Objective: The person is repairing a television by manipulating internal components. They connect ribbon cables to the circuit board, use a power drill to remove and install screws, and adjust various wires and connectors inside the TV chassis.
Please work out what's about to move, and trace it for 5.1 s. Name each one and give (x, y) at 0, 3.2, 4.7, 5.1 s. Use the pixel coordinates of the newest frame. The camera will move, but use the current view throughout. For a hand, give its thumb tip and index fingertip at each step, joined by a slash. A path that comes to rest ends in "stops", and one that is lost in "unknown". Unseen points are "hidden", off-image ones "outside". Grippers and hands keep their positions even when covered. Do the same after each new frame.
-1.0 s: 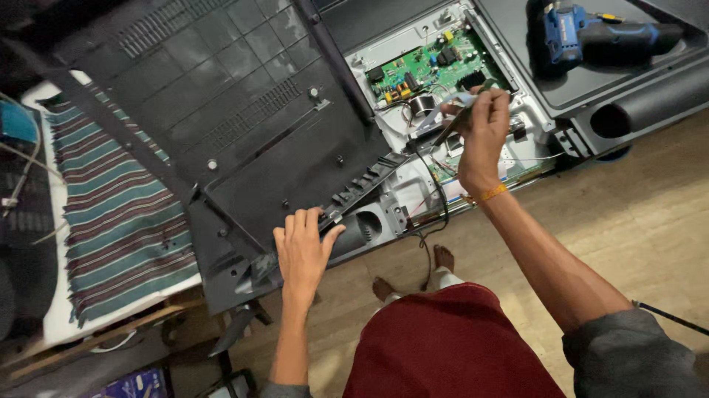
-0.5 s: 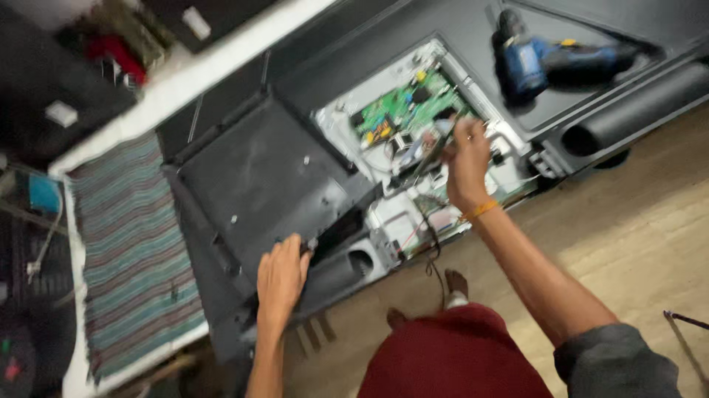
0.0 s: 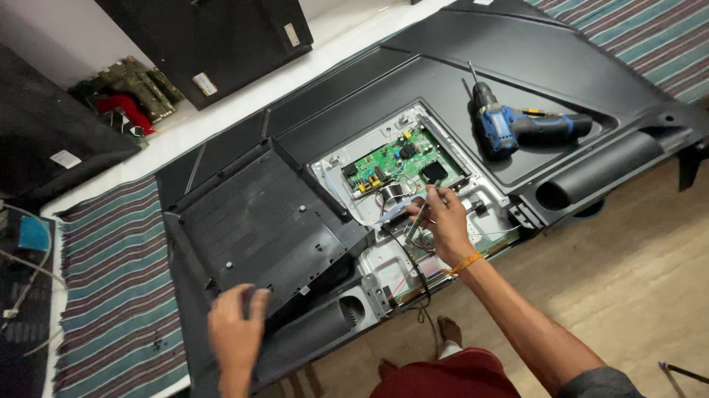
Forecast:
black plastic cover panel: (264, 234) (79, 356) stops
narrow button board with white ribbon cable: (418, 221) (360, 253) (273, 297) (278, 288)
right hand: (433, 188)/(427, 193) (358, 243)/(358, 230) (363, 261)/(361, 261) (373, 264)/(371, 263)

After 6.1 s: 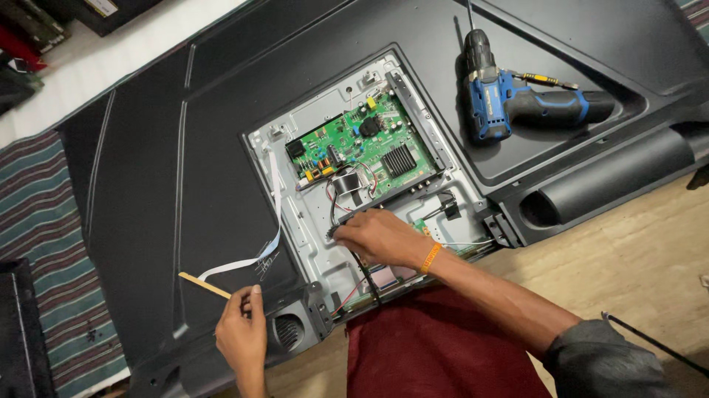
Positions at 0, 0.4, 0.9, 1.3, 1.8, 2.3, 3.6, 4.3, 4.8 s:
black power cord: (346, 240) (335, 225) (335, 224) (334, 215) (335, 222) (345, 242) stops
left hand: (255, 289)/(252, 290) (255, 289)/(252, 292) (255, 289)/(251, 289) (259, 287)/(254, 289) (260, 284)/(256, 288) (260, 287)/(254, 289) (259, 287)/(254, 289) (260, 288)/(255, 289) (321, 220)/(319, 218)
right hand: (342, 247)/(340, 238) (334, 252)/(332, 246) (330, 253)/(331, 245) (327, 249)/(333, 242) (332, 260)/(331, 252) (377, 182)/(376, 166) (401, 154)/(393, 151) (373, 206)/(373, 201) (336, 238)/(349, 240)

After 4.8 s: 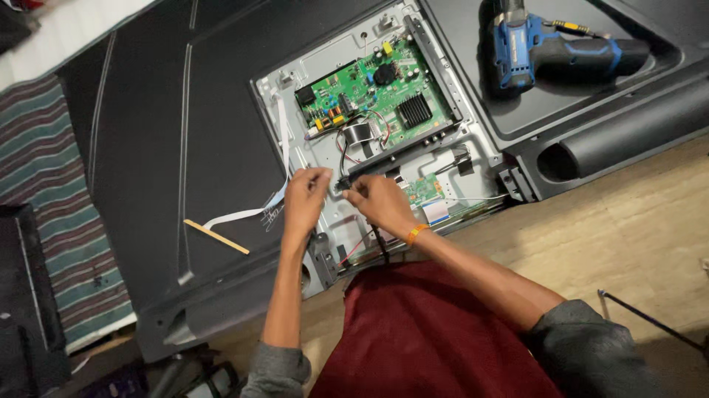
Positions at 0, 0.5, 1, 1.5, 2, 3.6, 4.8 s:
black power cord: (350, 192) (346, 186) (327, 186) (274, 219) (312, 208) (328, 207) (328, 207)
left hand: (329, 173)/(327, 172) (343, 175)/(344, 176) (319, 170)/(324, 176) (268, 199)/(260, 211) (264, 206)/(265, 215) unknown
right hand: (343, 192)/(356, 195) (344, 186)/(348, 200) (326, 195)/(327, 205) (313, 243)/(317, 237) (320, 228)/(329, 226) outside outside

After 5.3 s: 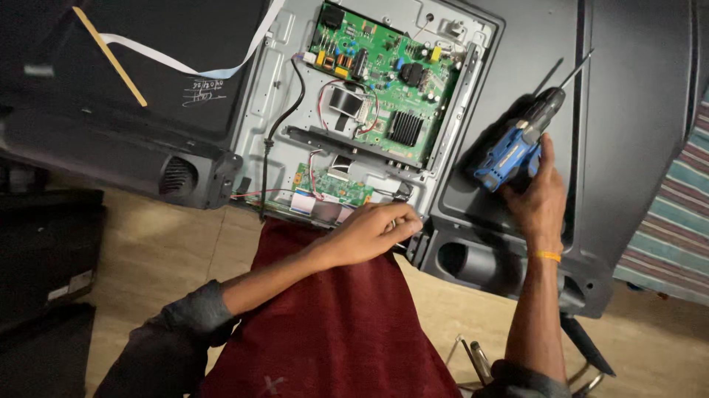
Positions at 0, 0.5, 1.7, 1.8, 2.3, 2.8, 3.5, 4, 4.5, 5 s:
blue and black cordless drill: (513, 153) (527, 245) (371, 197) (375, 166) (362, 141) (452, 262) (494, 280) (497, 276) (488, 272) (511, 248)
left hand: (417, 229)/(413, 226) (344, 174)/(349, 172) (322, 155)/(338, 158) (329, 166)/(342, 168) (312, 151)/(325, 156) (327, 148)/(347, 159) (422, 194)/(430, 202) (419, 195)/(429, 200) stops
right hand: (502, 187)/(552, 134) (478, 260)/(496, 241) (372, 237)/(377, 165) (377, 218)/(376, 153) (358, 195)/(363, 149) (431, 308)/(447, 260) (456, 301)/(481, 286) (458, 299)/(487, 274) (465, 302)/(500, 250) (535, 279)/(510, 208)

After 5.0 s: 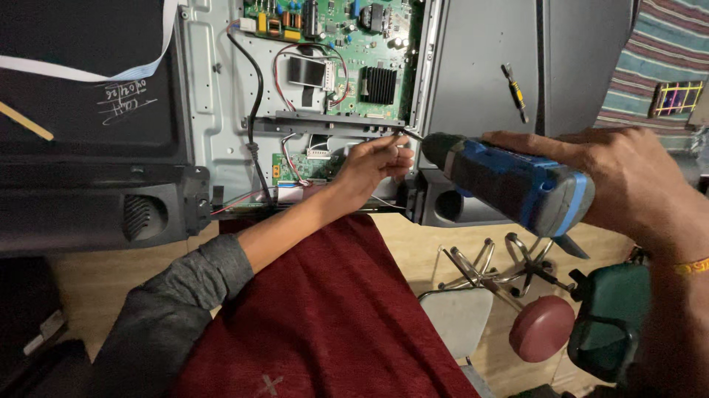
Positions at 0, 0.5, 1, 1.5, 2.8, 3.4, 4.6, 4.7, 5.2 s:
blue and black cordless drill: (512, 182) (533, 166) (524, 173) (546, 241) (471, 117) stops
long black port bracket: (329, 126) (329, 126) (329, 126) (329, 126) (336, 117) (326, 133) (150, 51) (152, 57) (36, 47)
left hand: (397, 146)/(408, 140) (400, 149)/(410, 146) (391, 145)/(401, 149) (388, 138)/(399, 168) (284, 126)/(267, 99) (279, 141)/(268, 135) outside/(47, 88) (3, 134)/(58, 91) outside/(31, 96)
right hand: (533, 202)/(501, 141) (513, 205)/(514, 150) (501, 212)/(510, 151) (516, 270)/(530, 206) (424, 141)/(428, 114) (386, 139)/(390, 124) (231, 100)/(227, 103) (237, 107)/(231, 109) (137, 123)/(132, 105)

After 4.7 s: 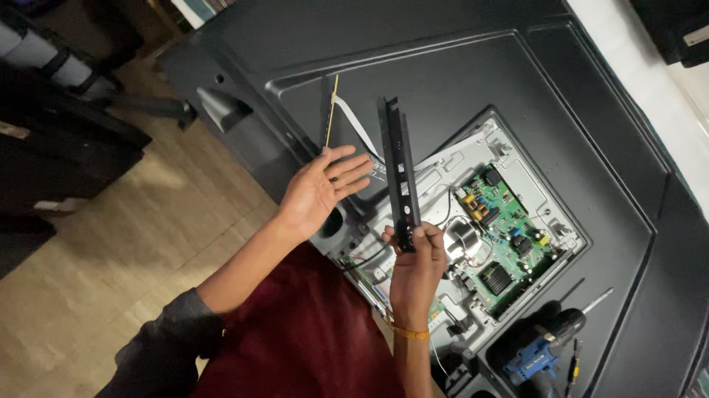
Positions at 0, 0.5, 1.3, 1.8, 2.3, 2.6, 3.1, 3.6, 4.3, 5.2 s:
blue and black cordless drill: (535, 356) (535, 356) (535, 356) (535, 356) (535, 356) (535, 356) (535, 356) (535, 356) (535, 356) (528, 375)
long black port bracket: (399, 172) (370, 134) outside outside outside outside hidden hidden hidden hidden
left hand: (323, 148)/(354, 152) (330, 138)/(346, 145) outside outside outside unknown
right hand: (422, 230)/(417, 227) (380, 196)/(383, 186) (321, 107)/(331, 100) (300, 21)/(304, 11) (355, 64)/(359, 53) (526, 206)/(540, 193) (552, 330)/(573, 319) outside outside outside/(568, 381)

